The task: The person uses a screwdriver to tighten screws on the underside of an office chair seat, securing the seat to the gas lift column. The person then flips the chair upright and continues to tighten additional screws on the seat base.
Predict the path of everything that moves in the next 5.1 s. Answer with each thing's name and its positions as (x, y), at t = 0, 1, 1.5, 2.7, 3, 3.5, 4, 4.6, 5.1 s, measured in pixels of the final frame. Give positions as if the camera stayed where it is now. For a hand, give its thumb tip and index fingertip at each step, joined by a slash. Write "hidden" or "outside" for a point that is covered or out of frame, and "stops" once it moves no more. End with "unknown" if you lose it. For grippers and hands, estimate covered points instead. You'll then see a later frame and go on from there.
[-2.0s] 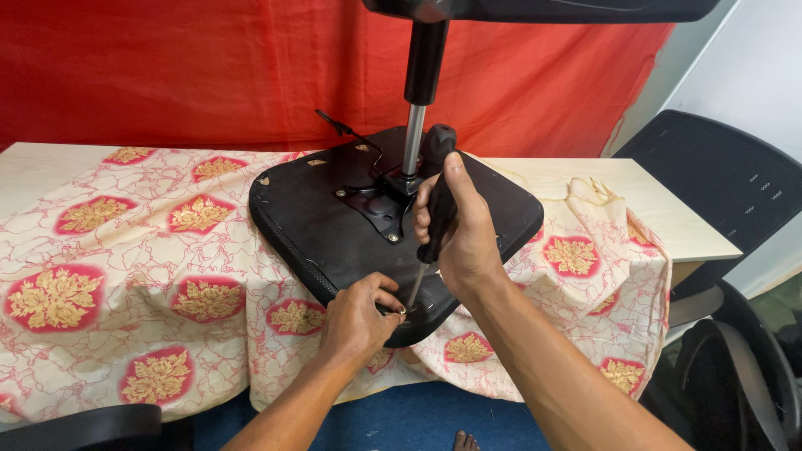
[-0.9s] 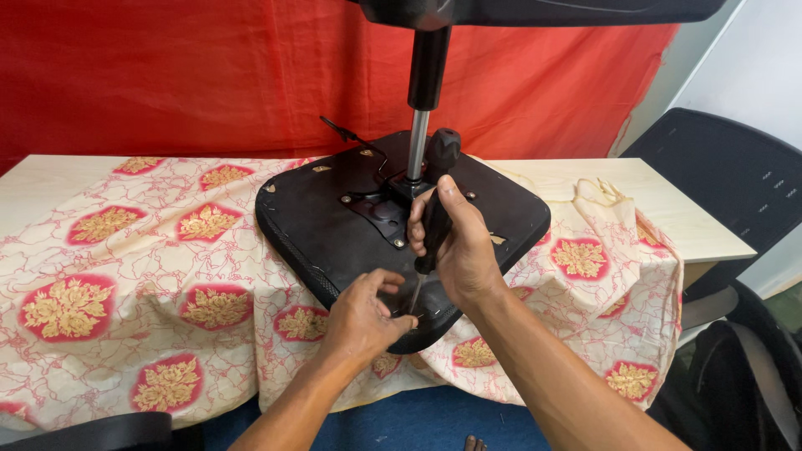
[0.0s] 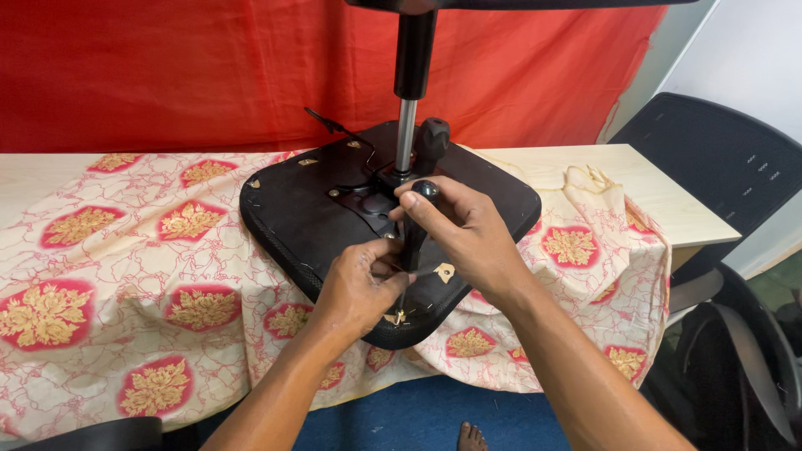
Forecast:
left hand: (410, 276)/(410, 260) (412, 275)/(417, 261) (427, 277)/(421, 252) (440, 270)/(417, 225) (431, 269)/(412, 233) (427, 264)/(399, 216) (417, 268)/(409, 230) (423, 275)/(398, 217) (427, 277)/(409, 225)
right hand: (409, 198)/(399, 197) (413, 225)/(407, 187) (409, 235)/(408, 200) (416, 232)/(411, 213) (415, 244)/(404, 203) (424, 244)/(409, 203) (415, 246)/(403, 214) (411, 249)/(405, 218) (418, 252)/(406, 223)

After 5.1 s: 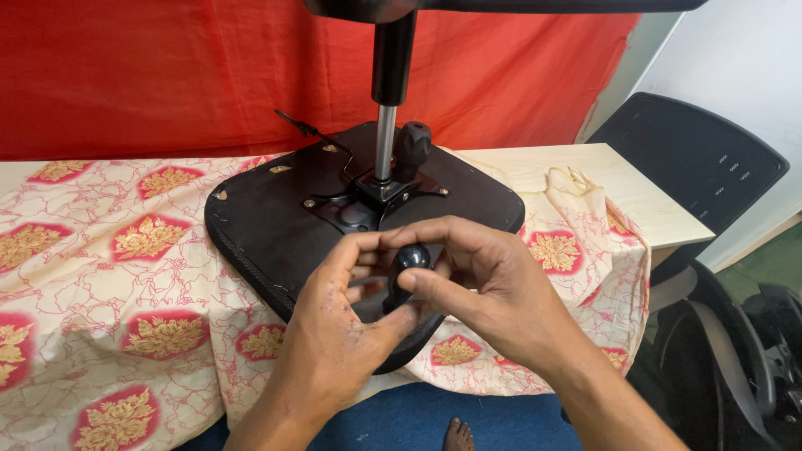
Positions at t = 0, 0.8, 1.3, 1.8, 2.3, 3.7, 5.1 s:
black-handled screwdriver: (402, 276) (417, 271) (416, 270) (414, 270) (412, 269) (421, 274) (429, 288)
left hand: (418, 304)/(396, 247) (415, 304)/(390, 239) (416, 301)/(389, 235) (416, 300)/(388, 239) (416, 299)/(390, 256) (423, 296)/(396, 237) (432, 315)/(398, 254)
right hand: (407, 281)/(393, 246) (417, 290)/(404, 240) (429, 283)/(410, 245) (426, 288)/(401, 246) (424, 286)/(401, 241) (409, 290)/(409, 252) (434, 300)/(412, 266)

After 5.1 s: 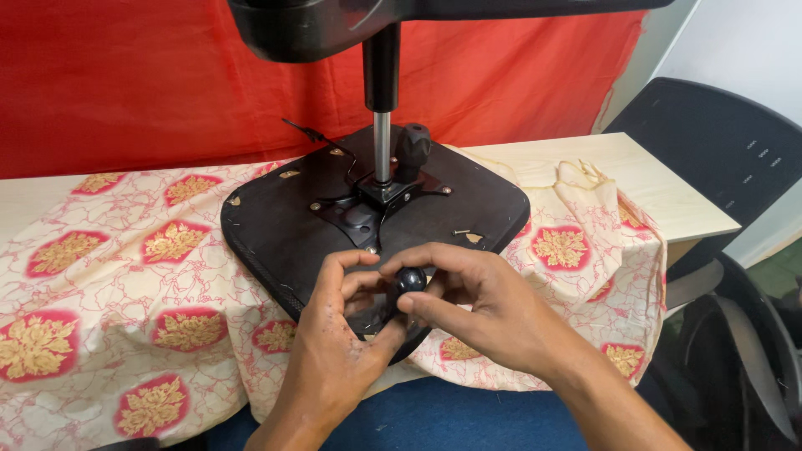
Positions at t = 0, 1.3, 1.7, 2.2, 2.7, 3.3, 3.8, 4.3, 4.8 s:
black-handled screwdriver: (403, 292) (409, 279) (407, 274) (399, 277) stops
left hand: (410, 317)/(377, 259) (419, 299)/(398, 272) (416, 301)/(395, 273) (408, 298)/(391, 271) (408, 299)/(377, 266) (404, 304)/(376, 271) (407, 303)/(381, 273) stops
right hand: (402, 304)/(385, 271) (411, 291)/(400, 262) (414, 283)/(398, 237) (406, 287)/(379, 246) (401, 290)/(374, 249) (402, 286)/(378, 244) (399, 288)/(382, 249) (406, 285)/(380, 246) (408, 283)/(385, 243)

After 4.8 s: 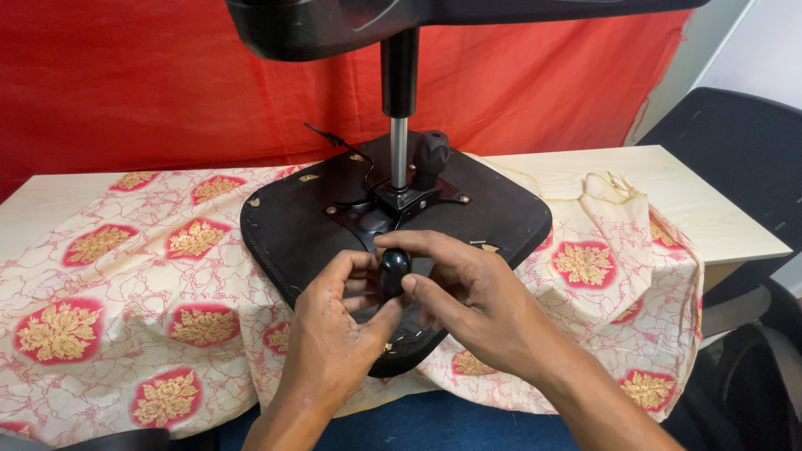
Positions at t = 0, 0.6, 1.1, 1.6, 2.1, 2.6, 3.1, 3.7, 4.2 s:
left hand: (404, 303)/(386, 270) (404, 301)/(383, 268) (408, 298)/(386, 265) (409, 298)/(395, 263) (413, 302)/(399, 269) (410, 300)/(399, 267) (408, 288)/(392, 257) (420, 296)/(402, 259) (412, 306)/(394, 262)
right hand: (404, 284)/(384, 243) (402, 287)/(390, 246) (405, 284)/(387, 242) (411, 286)/(405, 241) (411, 281)/(398, 236) (411, 278)/(389, 242) (409, 269)/(389, 233) (402, 274)/(390, 251) (396, 281)/(396, 249)

